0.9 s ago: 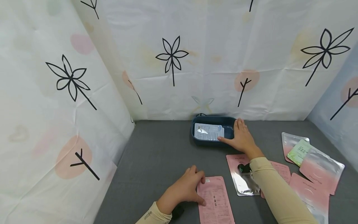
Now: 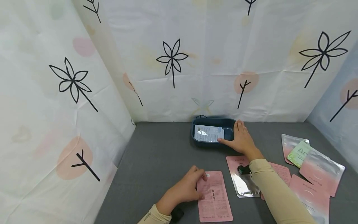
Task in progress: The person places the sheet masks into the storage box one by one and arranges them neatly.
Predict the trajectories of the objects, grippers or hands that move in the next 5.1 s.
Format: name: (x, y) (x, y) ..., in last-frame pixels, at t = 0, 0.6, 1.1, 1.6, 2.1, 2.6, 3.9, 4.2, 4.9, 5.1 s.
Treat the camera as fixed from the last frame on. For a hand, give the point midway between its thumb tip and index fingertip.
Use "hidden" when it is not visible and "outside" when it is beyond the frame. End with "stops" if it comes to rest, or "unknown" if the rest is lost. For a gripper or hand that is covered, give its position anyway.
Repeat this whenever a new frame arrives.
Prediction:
pink sheet mask packet with printed text: (214, 196) (213, 195) (213, 194) (213, 193) (214, 192) (215, 182) (195, 139) (192, 136) (188, 135) (188, 135)
left hand: (205, 190) (205, 188) (206, 187) (207, 186) (208, 183) (209, 174) (188, 135) (184, 132) (181, 132) (180, 132)

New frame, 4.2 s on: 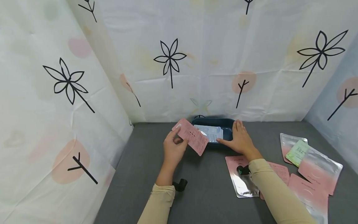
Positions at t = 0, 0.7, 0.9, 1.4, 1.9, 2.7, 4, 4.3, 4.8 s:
pink sheet mask packet with printed text: (191, 137) (187, 135) (187, 136) (190, 133) (191, 132) (214, 134) stops
left hand: (183, 133) (179, 133) (179, 133) (182, 134) (185, 135) (191, 139) (191, 139) unknown

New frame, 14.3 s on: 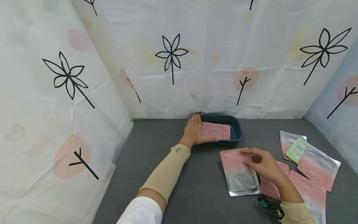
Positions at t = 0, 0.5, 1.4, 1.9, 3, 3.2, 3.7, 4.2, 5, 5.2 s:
pink and silver sheet mask packet: (239, 172) (240, 159) (243, 135) (245, 132) (242, 132) (239, 130) (230, 130) (224, 130) (219, 131) (219, 131)
right hand: (242, 158) (246, 147) (257, 129) (259, 129) (255, 133) (254, 133) (250, 133) (240, 137) (242, 140) (246, 142)

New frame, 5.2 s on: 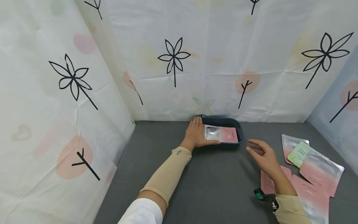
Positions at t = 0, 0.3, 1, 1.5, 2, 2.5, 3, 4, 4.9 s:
right hand: (248, 145) (257, 150) (280, 160) (281, 165) (276, 170) (276, 171) (278, 173) (276, 171) (274, 172)

